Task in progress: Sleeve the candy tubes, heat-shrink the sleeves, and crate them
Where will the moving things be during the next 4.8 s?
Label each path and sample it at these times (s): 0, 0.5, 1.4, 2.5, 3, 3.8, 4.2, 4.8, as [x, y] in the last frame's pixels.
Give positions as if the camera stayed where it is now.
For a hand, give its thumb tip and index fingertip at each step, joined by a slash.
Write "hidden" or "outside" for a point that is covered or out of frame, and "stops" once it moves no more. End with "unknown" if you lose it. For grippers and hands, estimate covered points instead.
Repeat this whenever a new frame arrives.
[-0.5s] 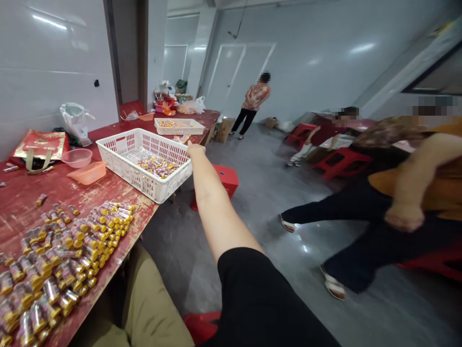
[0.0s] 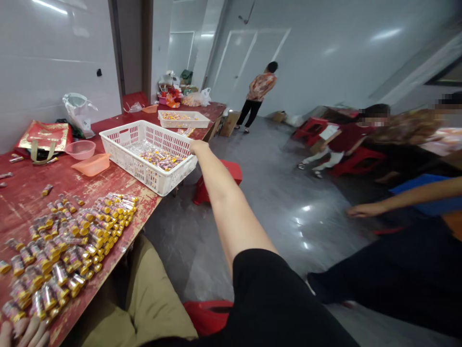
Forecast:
orange plastic scoop: [92, 166] [92, 166] [96, 172] [115, 175] stops
right hand: [185, 151]/[189, 147] [157, 173]/[162, 171] [100, 176]/[101, 176] [69, 213]/[74, 210] [72, 210]/[67, 210] [192, 171]/[189, 170] [240, 179]/[237, 179] [347, 179]/[343, 181]

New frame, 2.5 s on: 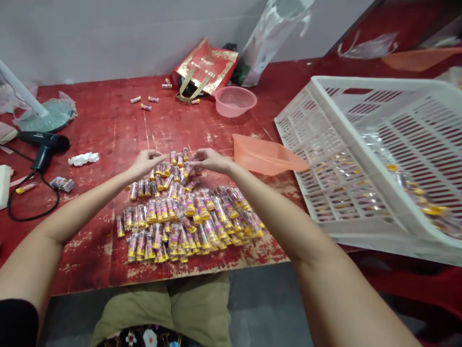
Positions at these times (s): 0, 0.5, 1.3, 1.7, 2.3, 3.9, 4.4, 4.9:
shallow white tray of candy tubes: outside outside outside outside outside hidden [386, 234] [178, 148]
left hand: [169, 156]/[166, 160] [175, 155]/[173, 152] [132, 146]/[128, 159] [335, 168]/[292, 180] outside unknown
right hand: [185, 166]/[190, 164] [182, 158]/[177, 154] outside unknown

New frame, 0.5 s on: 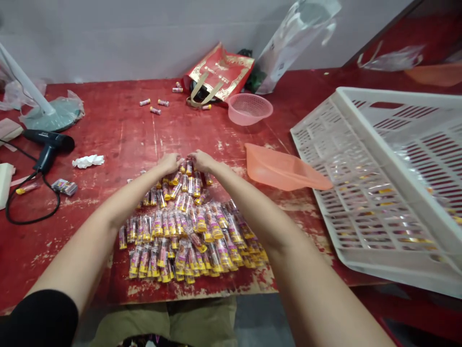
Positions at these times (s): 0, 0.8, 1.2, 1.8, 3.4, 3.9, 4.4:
shallow white tray of candy tubes: outside outside outside outside hidden outside [189, 156]
left hand: [183, 161]/[180, 158] [140, 154]/[135, 167] [405, 205]/[335, 211] unknown
right hand: [190, 164]/[185, 160] outside unknown

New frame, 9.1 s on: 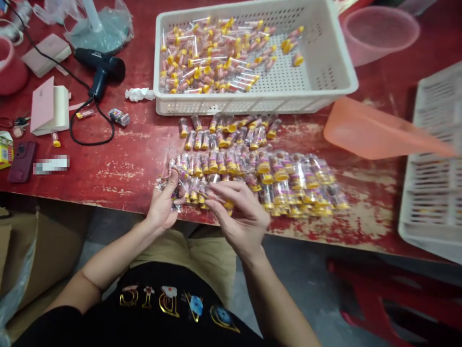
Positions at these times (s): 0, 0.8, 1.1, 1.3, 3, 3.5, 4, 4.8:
bunch of printed shrink sleeves: [170, 189] [190, 215] [186, 217] [184, 218] [146, 195] [154, 191] [167, 208] [174, 214]
yellow-capped candy tube: [217, 198] [226, 222] [216, 223] [210, 221] hidden hidden hidden hidden
yellow-capped candy tube: hidden hidden hidden hidden hidden [178, 169] [198, 201] [213, 220]
left hand: [184, 170]/[178, 180] [220, 213]/[203, 214] [218, 218]/[201, 218] [215, 222]/[201, 215] [151, 181]/[150, 177] [152, 170]/[157, 171] [181, 196]/[175, 198] [185, 186]/[185, 193]
right hand: [208, 202]/[212, 188] [228, 236]/[244, 224] [216, 239]/[229, 222] [216, 235]/[220, 225] unknown

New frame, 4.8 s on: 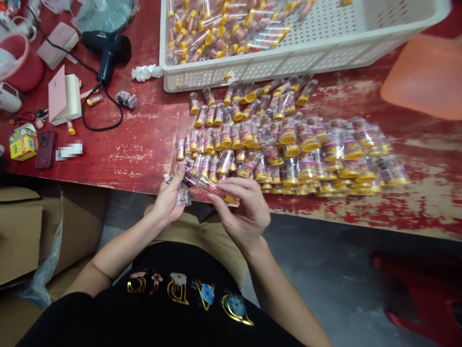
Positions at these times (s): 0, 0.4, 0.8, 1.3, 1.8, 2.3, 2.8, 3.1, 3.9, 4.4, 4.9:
bunch of printed shrink sleeves: [178, 189] [180, 190] [178, 184] [180, 190] [177, 189] [160, 188] [159, 161] [146, 161] [163, 175] [171, 180] [180, 187]
yellow-capped candy tube: [219, 192] [220, 191] [206, 186] [204, 189] [198, 186] [195, 153] hidden hidden hidden hidden hidden
yellow-capped candy tube: hidden hidden hidden hidden hidden hidden hidden hidden [203, 172] [211, 182] [218, 192]
left hand: [189, 158]/[191, 168] [193, 162]/[195, 173] [203, 175]/[196, 176] [209, 194]/[194, 164] [206, 192]/[192, 162] [165, 170]/[168, 170] [163, 148]/[164, 145] [150, 146]/[153, 148] [183, 161]/[176, 166] [182, 155]/[179, 163] [191, 160]/[190, 167]
right hand: [211, 195]/[218, 187] [215, 198]/[224, 189] [215, 206]/[217, 184] [218, 201]/[216, 190] [212, 197]/[211, 192] [194, 155]/[191, 156] [199, 72]/[196, 80] [180, 58]/[193, 61] [186, 167]/[194, 178] unknown

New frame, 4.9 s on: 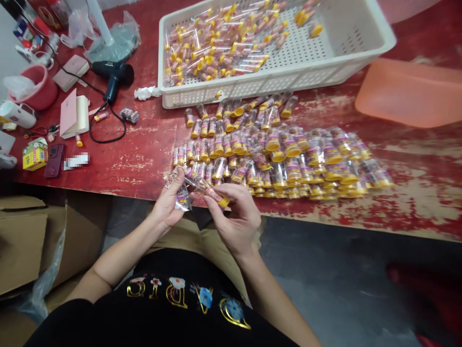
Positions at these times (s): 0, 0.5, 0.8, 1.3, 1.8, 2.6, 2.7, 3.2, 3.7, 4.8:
bunch of printed shrink sleeves: [178, 191] [179, 184] [182, 189] [177, 190] [167, 180] [152, 179] [149, 179] [160, 172] [203, 180] [233, 190]
yellow-capped candy tube: [212, 194] [206, 189] [206, 188] [194, 181] [185, 172] hidden hidden hidden hidden hidden
yellow-capped candy tube: hidden hidden hidden hidden hidden hidden hidden [190, 168] [245, 186] [288, 203]
left hand: [187, 165]/[187, 172] [206, 181]/[194, 171] [211, 191]/[194, 166] [195, 180]/[189, 167] [183, 170]/[182, 171] [157, 166]/[157, 169] [154, 163]/[154, 168] [168, 159]/[170, 168] [231, 169]/[209, 171] [263, 171]/[235, 175]
right hand: [206, 199]/[212, 191] [216, 202]/[220, 181] [217, 199]/[218, 189] [206, 189]/[204, 182] [196, 180]/[192, 173] [175, 73]/[173, 72] unknown

